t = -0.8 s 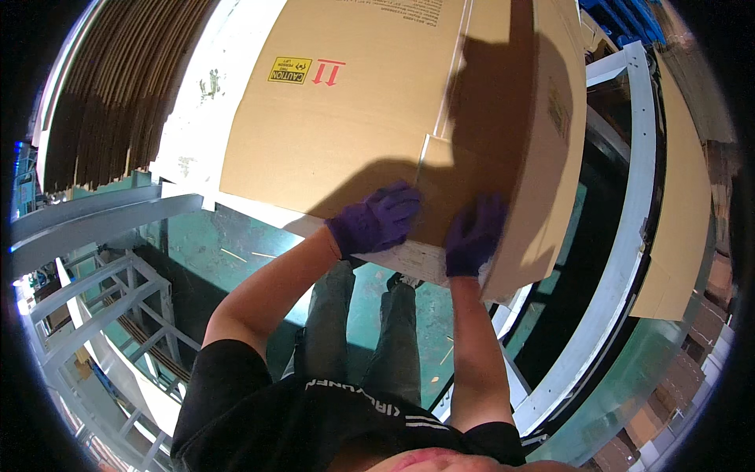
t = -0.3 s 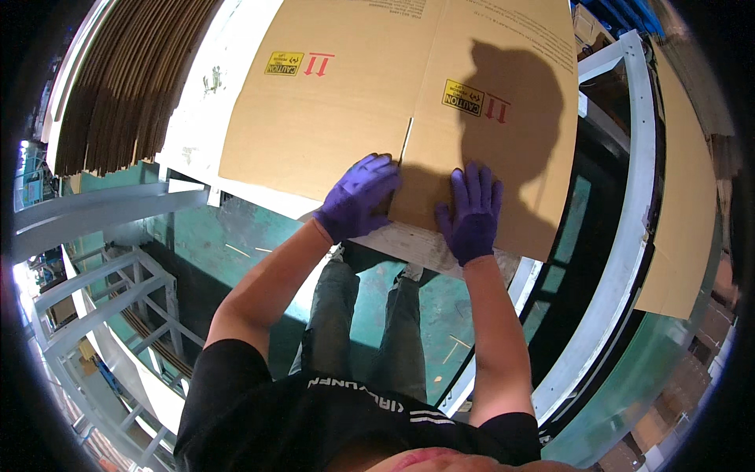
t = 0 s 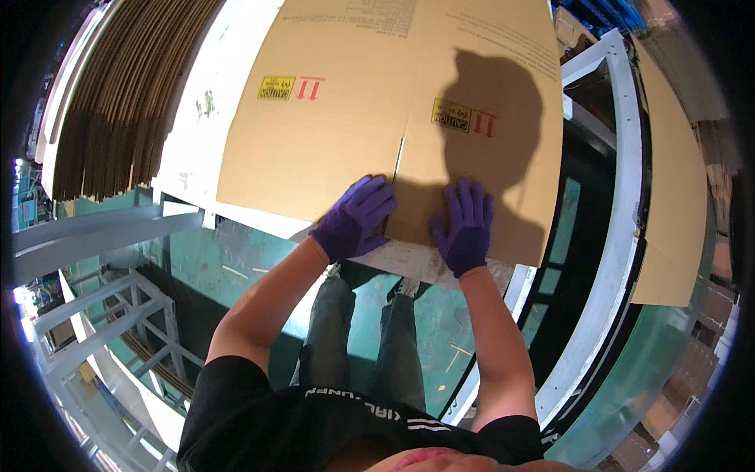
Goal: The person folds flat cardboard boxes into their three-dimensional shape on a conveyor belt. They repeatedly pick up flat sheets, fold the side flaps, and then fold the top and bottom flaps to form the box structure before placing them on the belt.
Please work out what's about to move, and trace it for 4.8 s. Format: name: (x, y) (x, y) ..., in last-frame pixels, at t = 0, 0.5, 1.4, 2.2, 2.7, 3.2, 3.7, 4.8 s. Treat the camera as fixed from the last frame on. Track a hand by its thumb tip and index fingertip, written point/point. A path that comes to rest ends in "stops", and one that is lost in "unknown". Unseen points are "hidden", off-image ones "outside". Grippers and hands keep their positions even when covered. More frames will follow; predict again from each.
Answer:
printed flat cardboard box: (407, 106) (449, 83) (460, 82) hidden hidden hidden hidden hidden
printed flat cardboard box: (672, 189) (672, 189) (703, 310) (485, 105) (448, 92) (463, 122) (396, 111) (400, 98)
left hand: (383, 237)/(396, 202) (370, 231)/(380, 199) (571, 310)/(564, 284) (246, 140)/(250, 140) (357, 245)/(363, 223) (359, 238)/(367, 218) (364, 246)/(370, 229) (366, 254)/(382, 212)
right hand: (437, 219)/(451, 189) (523, 254)/(557, 242) (641, 440)/(653, 411) (401, 262)/(411, 245) (421, 244)/(428, 231) (605, 290)/(606, 283) (434, 253)/(434, 248) (548, 198)/(557, 199)

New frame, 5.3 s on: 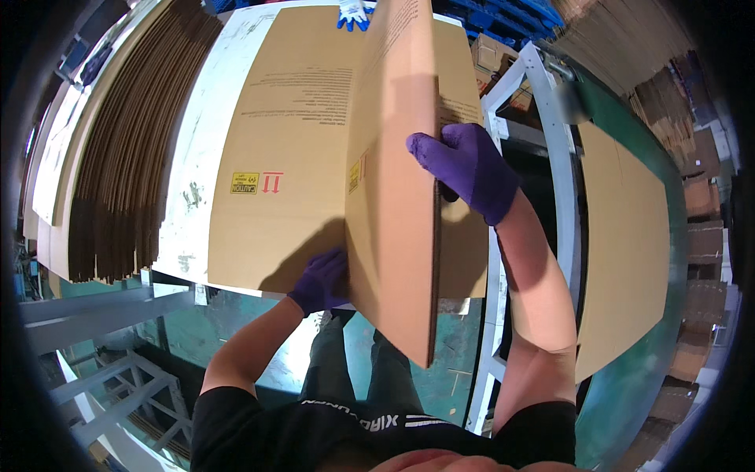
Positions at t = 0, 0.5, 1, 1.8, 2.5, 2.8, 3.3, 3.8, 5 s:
printed flat cardboard box: (348, 159) (368, 152) (372, 142) (357, 159) hidden hidden hidden hidden hidden
printed flat cardboard box: (622, 242) (622, 242) (650, 214) (655, 328) (380, 170) (400, 174) (493, 267) (338, 220) (331, 195)
left hand: (346, 296)/(347, 260) (330, 297)/(336, 262) (316, 292)/(324, 251) (452, 302)/(449, 291) (257, 252)/(253, 228) (342, 296)/(344, 282) (335, 288)/(338, 274) (345, 294)/(349, 271) (338, 294)/(333, 261)
right hand: (423, 149)/(434, 170) (521, 282)/(544, 271) (589, 260)/(596, 253) (549, 351)/(550, 338) (330, 276)/(331, 271) (458, 288)/(473, 277) (573, 272)/(585, 266) (415, 282)/(414, 273) (350, 273)/(352, 264)

